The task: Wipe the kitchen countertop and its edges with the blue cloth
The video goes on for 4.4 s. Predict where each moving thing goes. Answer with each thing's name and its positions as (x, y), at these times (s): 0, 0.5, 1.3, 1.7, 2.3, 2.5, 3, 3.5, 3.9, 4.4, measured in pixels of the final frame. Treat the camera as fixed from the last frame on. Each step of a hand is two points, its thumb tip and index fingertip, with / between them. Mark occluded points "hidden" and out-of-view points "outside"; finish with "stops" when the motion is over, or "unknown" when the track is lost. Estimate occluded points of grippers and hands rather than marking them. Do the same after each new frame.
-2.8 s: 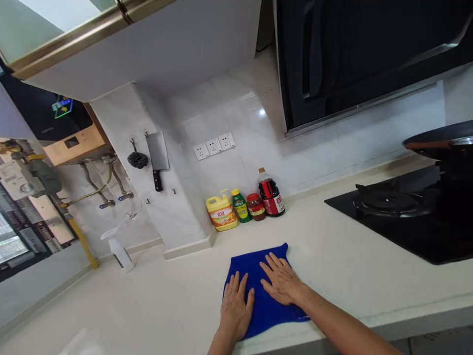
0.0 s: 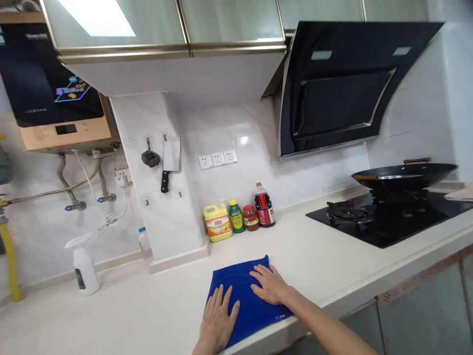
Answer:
blue cloth: (246, 300) (249, 301) (327, 262) (340, 274) (231, 288) (241, 265) (284, 239) (334, 239) (353, 260) (310, 292)
left hand: (236, 304)/(229, 288) (179, 301)/(185, 302) (179, 301)/(185, 303) (183, 300)/(189, 300) (183, 302)/(187, 303) (181, 304)/(186, 305) unknown
right hand: (251, 286)/(250, 274) (228, 312)/(225, 291) (310, 261)/(310, 250) (319, 277)/(322, 259) (217, 295)/(219, 278) (228, 270)/(230, 260) (274, 240)/(274, 235) (318, 237)/(319, 230) (332, 259)/(334, 247) (294, 301)/(296, 277)

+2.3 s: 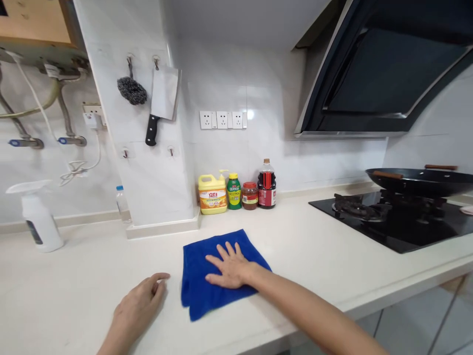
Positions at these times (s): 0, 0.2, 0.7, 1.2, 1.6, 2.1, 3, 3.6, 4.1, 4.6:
blue cloth: (222, 270) (234, 245) (283, 224) (337, 231) (359, 258) (315, 288) (234, 316) (317, 286) (195, 332) (136, 315)
right hand: (204, 278)/(208, 256) (219, 249)/(221, 237) (272, 223)/(271, 217) (320, 227)/(321, 220) (337, 253)/(338, 240) (295, 296)/(298, 268) (216, 335)/(216, 296) (300, 297)/(291, 270) (163, 354)/(177, 306) (94, 331)/(124, 291)

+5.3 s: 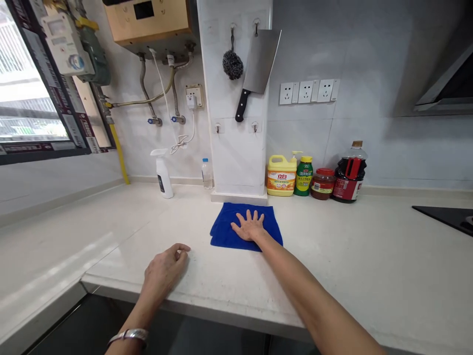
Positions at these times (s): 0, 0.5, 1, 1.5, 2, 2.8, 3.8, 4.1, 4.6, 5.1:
blue cloth: (247, 226) (291, 250) (326, 239) (304, 219) (294, 214) (297, 233) (284, 261) (239, 248) (208, 232) (210, 233)
left hand: (181, 254)/(187, 253) (182, 252)/(184, 251) (181, 250)/(183, 249) (181, 250)/(184, 251) (180, 253)/(182, 252) (181, 250)/(183, 250) (306, 260)/(294, 243) (258, 244)/(251, 231) (224, 226)/(220, 217) (230, 227)/(227, 219)
right hand: (231, 223)/(238, 214) (274, 243)/(277, 230) (306, 232)/(309, 221) (287, 216)/(292, 208) (278, 210)/(282, 204) (280, 228)/(284, 218) (361, 259)/(343, 256) (357, 265)/(340, 256) (353, 263)/(337, 252) (353, 262)/(336, 252)

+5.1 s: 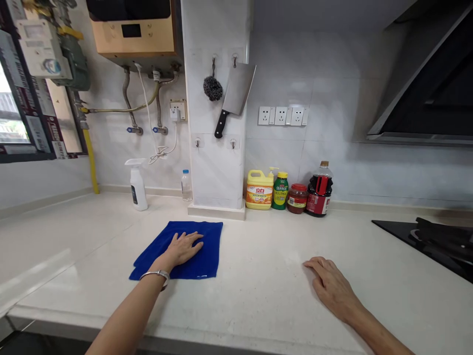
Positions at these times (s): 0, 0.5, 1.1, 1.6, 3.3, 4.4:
blue cloth: (183, 249) (187, 242) (194, 242) (246, 287) hidden (152, 229)
left hand: (204, 242)/(203, 234) (215, 236)/(209, 226) (222, 238)/(214, 227) (279, 286)/(265, 261) unknown
right hand: (318, 277)/(305, 267) (319, 279)/(306, 267) (318, 276)/(304, 266) (317, 274)/(305, 267) (319, 280)/(311, 269) (323, 281)/(314, 269)

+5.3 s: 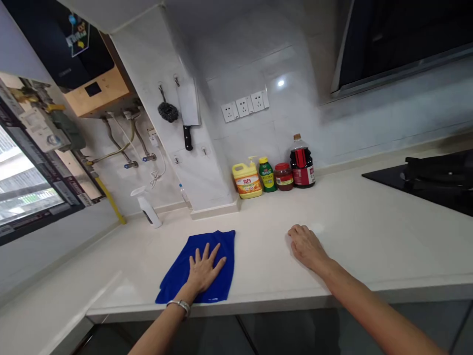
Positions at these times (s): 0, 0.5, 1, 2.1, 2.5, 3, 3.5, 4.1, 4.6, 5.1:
blue cloth: (201, 266) (267, 261) (280, 245) (273, 254) (268, 233) (265, 232) (267, 247) (271, 248) (272, 249) (293, 246)
left hand: (224, 259)/(218, 245) (293, 253)/(279, 236) (305, 239)/(291, 227) (297, 252)/(293, 235) (290, 228)/(280, 218) (285, 224)/(274, 216) (290, 244)/(277, 230) (225, 240)/(229, 237) stops
right hand: (296, 241)/(290, 240) (301, 228)/(293, 224) (307, 229)/(300, 225) (309, 232)/(300, 227) (309, 236)/(300, 229) (308, 234)/(303, 232) (308, 233)/(302, 231) (310, 233)/(304, 231) (255, 239)/(256, 227) (265, 248)/(267, 231)

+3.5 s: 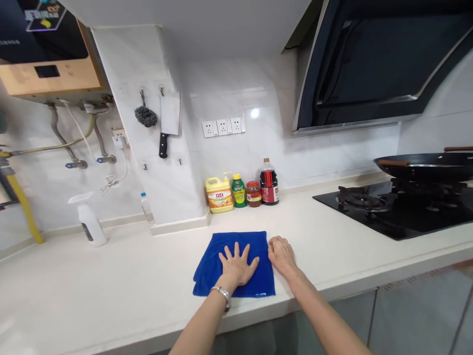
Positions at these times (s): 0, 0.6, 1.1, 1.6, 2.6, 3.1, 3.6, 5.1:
blue cloth: (236, 263) (239, 264) (240, 266) (260, 261) (302, 233) (287, 222) (270, 228) (254, 258)
left hand: (257, 257)/(247, 245) (192, 258)/(197, 254) (192, 258)/(198, 256) (189, 256)/(196, 255) (197, 258)/(201, 257) stops
right hand: (273, 247)/(268, 245) (275, 246)/(270, 245) (224, 255)/(226, 242) (234, 263)/(237, 246) (278, 229)/(283, 220) (266, 221)/(269, 213) (250, 230)/(252, 220) (229, 264)/(232, 246)

